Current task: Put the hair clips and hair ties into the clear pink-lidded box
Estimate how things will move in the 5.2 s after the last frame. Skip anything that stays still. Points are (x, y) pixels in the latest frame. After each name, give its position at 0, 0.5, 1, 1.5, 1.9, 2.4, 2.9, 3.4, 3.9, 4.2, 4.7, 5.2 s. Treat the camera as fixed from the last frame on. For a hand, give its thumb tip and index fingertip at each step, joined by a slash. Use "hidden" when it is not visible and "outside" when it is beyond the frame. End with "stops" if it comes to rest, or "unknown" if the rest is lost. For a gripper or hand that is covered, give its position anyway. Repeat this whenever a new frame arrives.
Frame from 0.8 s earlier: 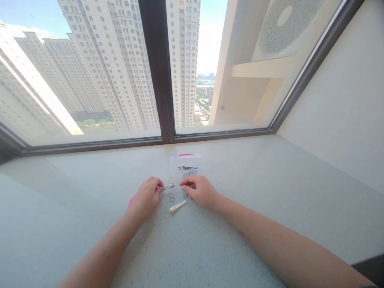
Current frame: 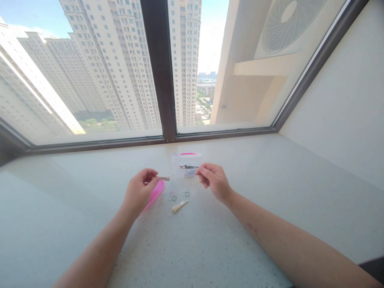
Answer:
gold metal hair clip: (162, 178) (159, 179) (158, 181) (157, 182) (155, 182) (157, 181) (158, 174) (166, 180) (169, 190) (173, 186) (163, 173) (147, 167)
gold metal hair clip: (180, 206) (180, 206) (180, 206) (183, 191) (210, 177) (221, 174) (214, 177) (192, 185) (189, 185) (189, 186) (187, 182) (188, 182)
left hand: (161, 177)/(158, 176) (160, 174)/(155, 172) (160, 173)/(155, 175) (160, 174)/(156, 176) (157, 172)/(154, 173) (167, 180)/(163, 177) (167, 180)/(164, 178) (172, 186)/(170, 186) (172, 191)/(173, 191) (174, 191)/(174, 190) (168, 180)/(166, 179) (154, 171)/(152, 171)
right hand: (200, 168)/(197, 176) (204, 167)/(201, 175) (193, 183)/(192, 184) (188, 190)/(188, 193) (212, 173)/(212, 173) (218, 171)/(217, 171) (215, 187)/(204, 176) (190, 198)/(185, 184) (187, 199)/(183, 184) (188, 201)/(182, 184) (184, 195)/(182, 188) (186, 195)/(186, 190)

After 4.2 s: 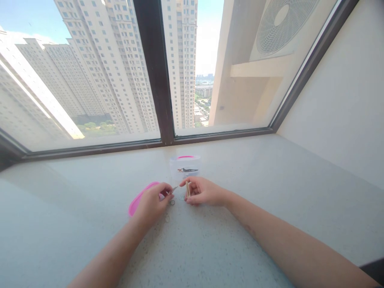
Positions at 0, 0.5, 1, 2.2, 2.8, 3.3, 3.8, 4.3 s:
gold metal hair clip: (172, 190) (161, 177) (145, 172) (142, 172) (152, 174) (157, 182) (156, 180) (154, 180)
gold metal hair clip: (188, 190) (186, 186) (187, 186) (188, 184) (188, 182) (187, 183) (198, 167) (198, 169)
left hand: (173, 195)/(173, 195) (166, 184)/(165, 184) (152, 175)/(151, 176) (150, 175)/(149, 174) (159, 180)/(159, 179) (168, 186)/(163, 191) (167, 185)/(163, 189) (165, 182)/(163, 191)
right hand: (187, 205)/(181, 188) (183, 199)/(181, 192) (185, 200)/(185, 194) (186, 195)/(187, 190) (185, 193)/(186, 190) (184, 195)/(186, 191) (194, 175)/(195, 174) (194, 177)/(195, 176)

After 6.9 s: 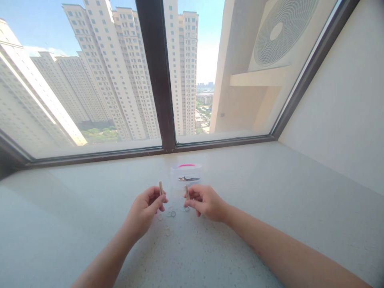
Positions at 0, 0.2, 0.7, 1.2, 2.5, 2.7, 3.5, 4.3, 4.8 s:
gold metal hair clip: (161, 190) (160, 189) (163, 192) (162, 192) (169, 193) (171, 195) (174, 198) stops
gold metal hair clip: (187, 194) (187, 194) (186, 195) (186, 195) (186, 197) (185, 198) (184, 198) (181, 203) (181, 206)
left hand: (167, 195)/(166, 198) (167, 194)/(166, 197) (168, 196)/(167, 189) (168, 196)/(167, 188) (170, 200)/(172, 184) (172, 202)/(174, 184) (174, 207)/(179, 195) (177, 207)/(177, 211) (179, 209)/(180, 212)
right hand: (187, 206)/(185, 201) (187, 205)/(185, 199) (185, 208)/(184, 198) (183, 209)/(183, 200) (184, 211)/(182, 198) (184, 211)/(183, 199) (184, 210)/(180, 196) (182, 217)/(180, 209) (182, 216)/(180, 214)

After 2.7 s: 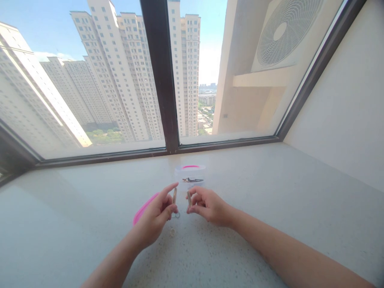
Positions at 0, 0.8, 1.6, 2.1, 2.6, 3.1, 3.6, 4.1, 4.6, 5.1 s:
gold metal hair clip: (175, 196) (178, 200) (178, 201) (180, 202) (174, 196) (171, 193) (168, 192) (168, 193) (170, 194) (166, 190)
gold metal hair clip: (189, 199) (188, 199) (185, 205) (185, 207) (189, 205) (205, 194) (197, 190) (175, 199) stops
left hand: (176, 204)/(177, 185) (178, 208)/(183, 197) (181, 208)/(181, 213) (183, 210)/(184, 213) (177, 204)/(178, 206) (174, 200)/(175, 200) (172, 198)/(173, 197) (173, 199)/(173, 202) (173, 201)/(172, 206) (171, 196)/(172, 199)
right hand: (187, 213)/(187, 200) (188, 212)/(183, 198) (186, 218)/(183, 210) (186, 218)/(184, 216) (190, 217)/(191, 216) (208, 205)/(206, 204) (199, 201)/(200, 201) (172, 209)/(174, 210) (177, 209)/(179, 208) (181, 208)/(182, 208)

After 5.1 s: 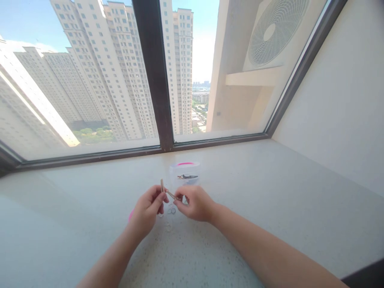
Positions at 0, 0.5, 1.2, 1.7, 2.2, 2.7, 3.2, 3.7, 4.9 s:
gold metal hair clip: (162, 187) (165, 188) (170, 194) (171, 190) (172, 191) (173, 194) stops
gold metal hair clip: (172, 195) (173, 196) (176, 197) (177, 202) (179, 196) stops
left hand: (166, 193)/(167, 196) (170, 193)/(170, 196) (175, 197)/(174, 200) (174, 196)/(171, 206) (173, 196)/(173, 206) (173, 199)/(173, 209) (172, 199)/(172, 210) (173, 200)/(172, 210) (175, 201)/(173, 212)

